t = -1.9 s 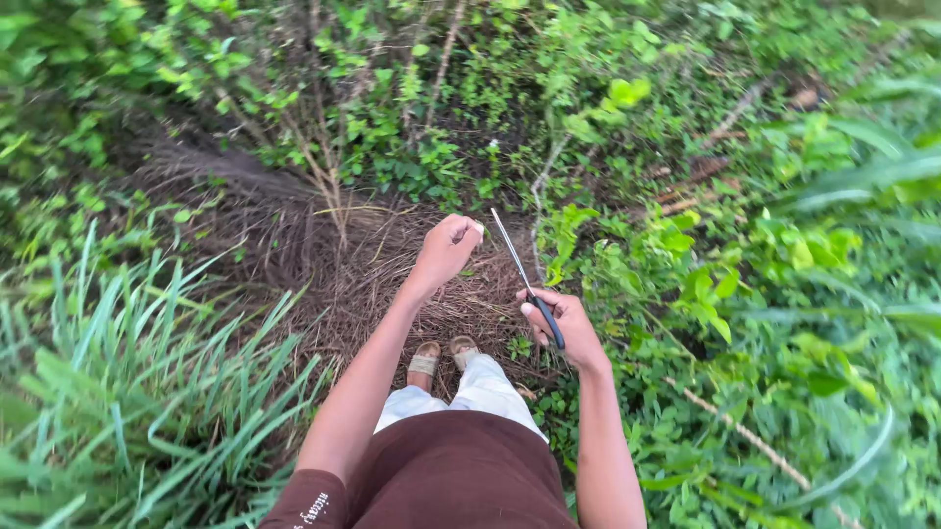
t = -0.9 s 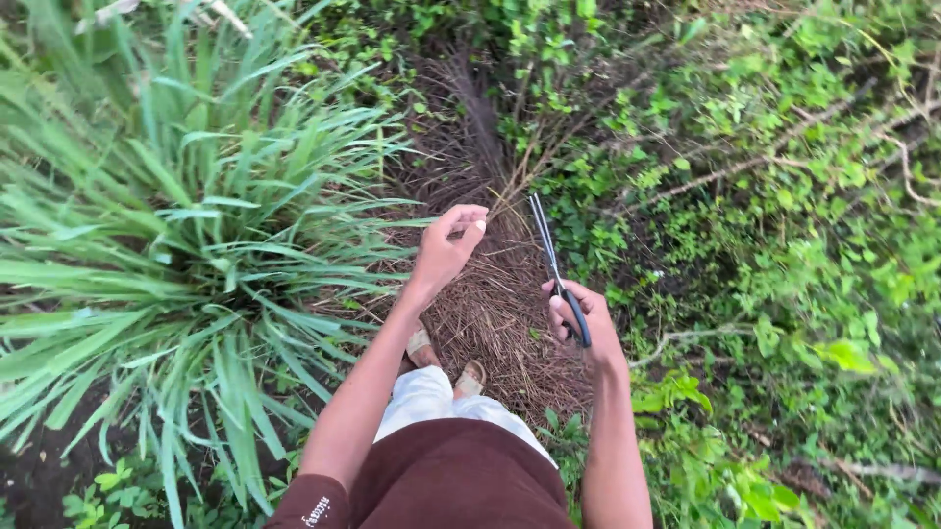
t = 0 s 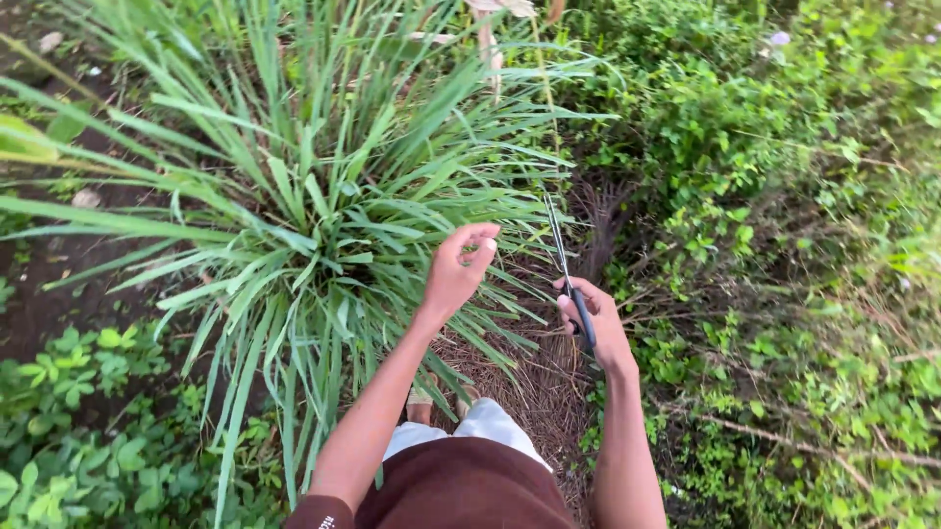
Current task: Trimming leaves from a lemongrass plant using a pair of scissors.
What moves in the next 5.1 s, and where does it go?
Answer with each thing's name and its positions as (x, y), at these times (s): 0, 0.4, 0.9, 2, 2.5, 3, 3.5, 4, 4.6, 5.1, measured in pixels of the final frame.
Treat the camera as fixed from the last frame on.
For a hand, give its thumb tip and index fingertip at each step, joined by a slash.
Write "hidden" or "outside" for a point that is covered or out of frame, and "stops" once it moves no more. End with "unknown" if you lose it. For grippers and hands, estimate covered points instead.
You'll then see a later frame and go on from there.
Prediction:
black-handled scissors: (568, 281) (545, 256) (545, 243) (539, 253) (484, 286) (397, 322) (348, 376) (339, 389) (339, 378) (384, 370)
left hand: (492, 244)/(496, 230) (497, 239)/(491, 216) (502, 228)/(489, 202) (497, 250)/(485, 221) (414, 293)/(399, 268) (269, 367)/(250, 339) (219, 387)/(207, 364) (241, 381)/(230, 358) (249, 384)/(239, 358) (287, 379)/(277, 355)
right hand: (559, 299)/(554, 286) (538, 279)/(539, 260) (542, 269)/(548, 242) (538, 274)/(536, 251) (489, 317)/(485, 286) (402, 360)/(409, 318) (350, 425)/(363, 368) (349, 436)/(359, 378) (342, 411)/(353, 373) (384, 403)/(397, 367)

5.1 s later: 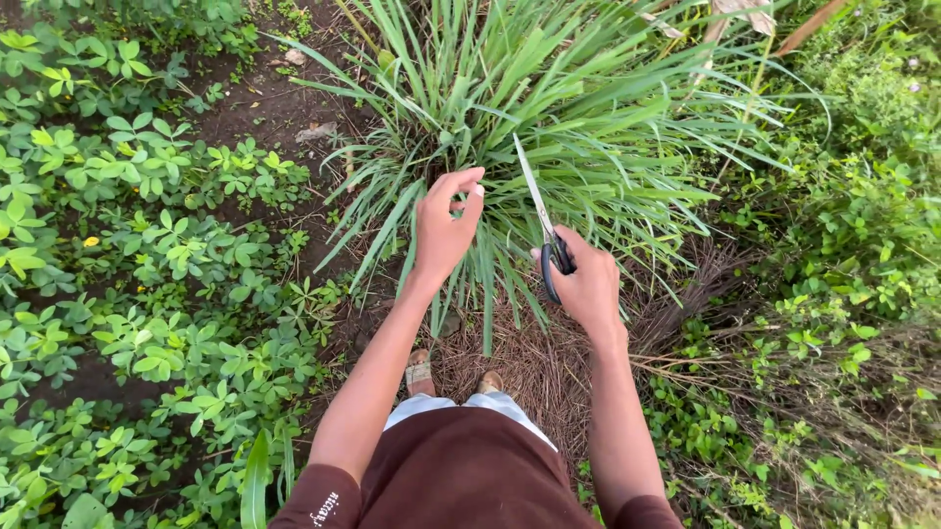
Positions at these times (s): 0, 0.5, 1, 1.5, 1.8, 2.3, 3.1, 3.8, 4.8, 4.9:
black-handled scissors: (547, 226) (600, 247) (634, 266) (633, 263) (628, 253) (620, 249) (665, 279) (667, 310) (689, 291) (690, 287)
left hand: (478, 190)/(480, 169) (537, 201)/(542, 181) (580, 211)/(585, 192) (587, 212)/(591, 194) (583, 207)/(586, 189) (578, 204)/(578, 186) (617, 241)/(619, 223) (647, 268)/(650, 252) (651, 257)/(652, 240) (654, 252)/(655, 237)
right hand: (535, 251)/(555, 231) (583, 274)/(607, 253) (617, 289)/(640, 270) (617, 290)/(642, 270) (612, 280)/(638, 258) (607, 272)/(630, 253) (648, 295)/(656, 279) (648, 329)/(670, 316) (676, 308)/(690, 297) (677, 305)/(691, 293)

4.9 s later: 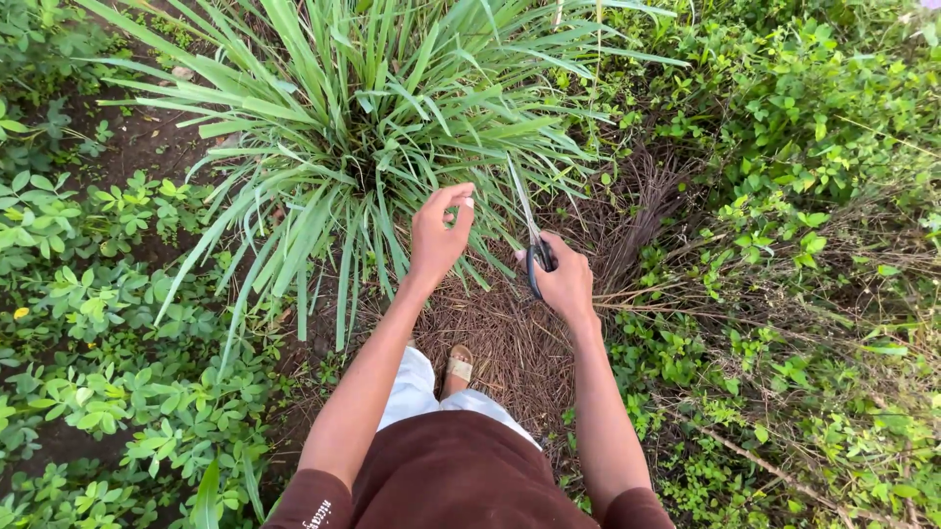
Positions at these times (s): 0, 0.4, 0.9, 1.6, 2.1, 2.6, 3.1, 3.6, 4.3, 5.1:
black-handled scissors: (532, 231) (532, 215) (503, 160) (465, 104) (461, 92) (458, 101) (503, 125) (556, 169) (570, 166) (559, 155)
left hand: (469, 204)/(470, 185) (477, 177)/(481, 157) (428, 111)/(431, 87) (393, 59)/(390, 35) (391, 58)/(391, 35) (386, 63)/(387, 42) (443, 82)/(449, 58) (508, 113)/(517, 97) (529, 122)/(535, 106) (513, 116)/(517, 98)
right hand: (517, 254)/(540, 236) (515, 237)/(543, 219) (485, 186)/(513, 164) (448, 135)/(480, 109) (445, 120)/(471, 97) (447, 125)/(466, 109) (487, 149)/(513, 131) (537, 190)/(564, 177) (551, 192)/(575, 175) (545, 170)/(564, 157)

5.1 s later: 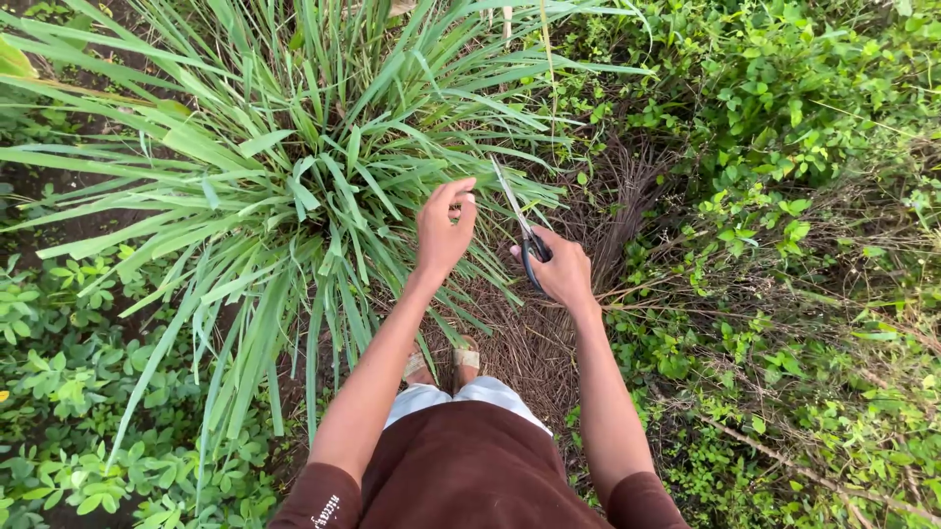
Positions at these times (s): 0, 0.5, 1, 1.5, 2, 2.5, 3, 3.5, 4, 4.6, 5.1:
black-handled scissors: (525, 229) (521, 230) (494, 232) (474, 230) (470, 227) (463, 238) (449, 241) (437, 246) (496, 282) (498, 324) (491, 322)
left hand: (470, 200)/(472, 178) (457, 200)/(459, 176) (430, 204)/(430, 179) (411, 204)/(411, 180) (402, 205)/(402, 180) (394, 207)/(393, 182) (384, 215)/(383, 189) (367, 228)/(370, 204) (404, 251)/(411, 231) (422, 286)/(423, 266) (424, 317)/(421, 297)
right hand: (512, 250)/(531, 228) (509, 248)/(526, 234) (479, 260)/(504, 232) (460, 257)/(484, 230) (460, 251)/(477, 228) (450, 268)/(475, 236) (434, 271)/(459, 240) (426, 274)/(448, 254) (477, 311)/(508, 286) (484, 355)/(503, 317) (482, 350)/(501, 313)

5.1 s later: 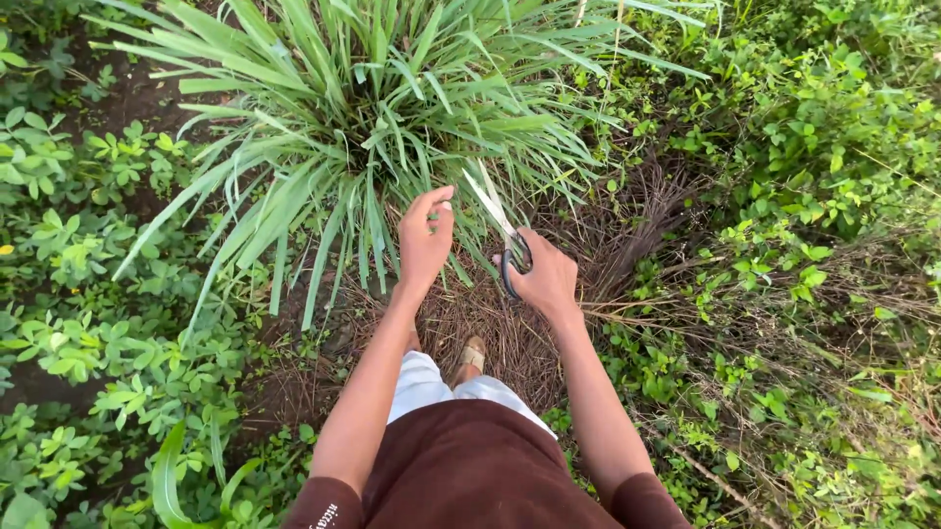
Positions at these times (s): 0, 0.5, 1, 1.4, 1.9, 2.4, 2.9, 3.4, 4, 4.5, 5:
black-handled scissors: (509, 234) (507, 222) (499, 224) (436, 218) (332, 186) (294, 175) (261, 180) (245, 180) (245, 188) (270, 233) (276, 245)
left hand: (447, 207)/(449, 188) (436, 217)/(438, 197) (415, 222)/(416, 201) (338, 199)/(335, 176) (207, 150)/(207, 125) (179, 150)/(184, 126) (140, 149)/(136, 121) (145, 162)/(146, 136) (123, 178)/(120, 152) (157, 191)/(161, 170) (179, 205)/(182, 181)
right hand: (493, 258)/(520, 229) (497, 246)/(516, 220) (487, 247)/(507, 226) (424, 253)/(442, 217) (320, 227)/(349, 187) (275, 209)/(312, 176) (248, 226)/(283, 181) (232, 220)/(267, 177) (232, 222)/(264, 185) (259, 275)/(292, 231) (264, 285)/(294, 239)

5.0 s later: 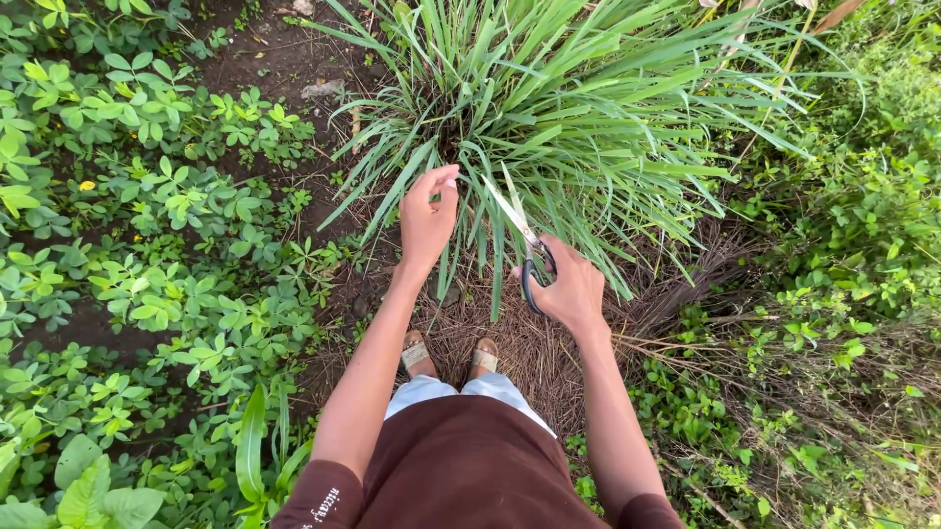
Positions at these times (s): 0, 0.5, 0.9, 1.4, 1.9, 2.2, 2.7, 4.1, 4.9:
black-handled scissors: (529, 238) (525, 236) (519, 226) (521, 225) (554, 224) (585, 210) (605, 209) (593, 198) (646, 228)
left hand: (451, 187)/(456, 167) (449, 184)/(453, 166) (448, 183)/(452, 165) (443, 183)/(447, 167) (479, 169)/(485, 151) (509, 167)/(517, 147) (525, 166)/(531, 144) (517, 190)/(525, 171) (583, 185)/(592, 169)
right hand: (513, 271)/(542, 235) (509, 270)/(538, 234) (505, 258)/(532, 227) (507, 249)/(530, 227) (538, 246)/(547, 224) (569, 232)/(572, 215) (588, 233)/(594, 214) (580, 217)/(578, 203) (629, 248)/(641, 233)

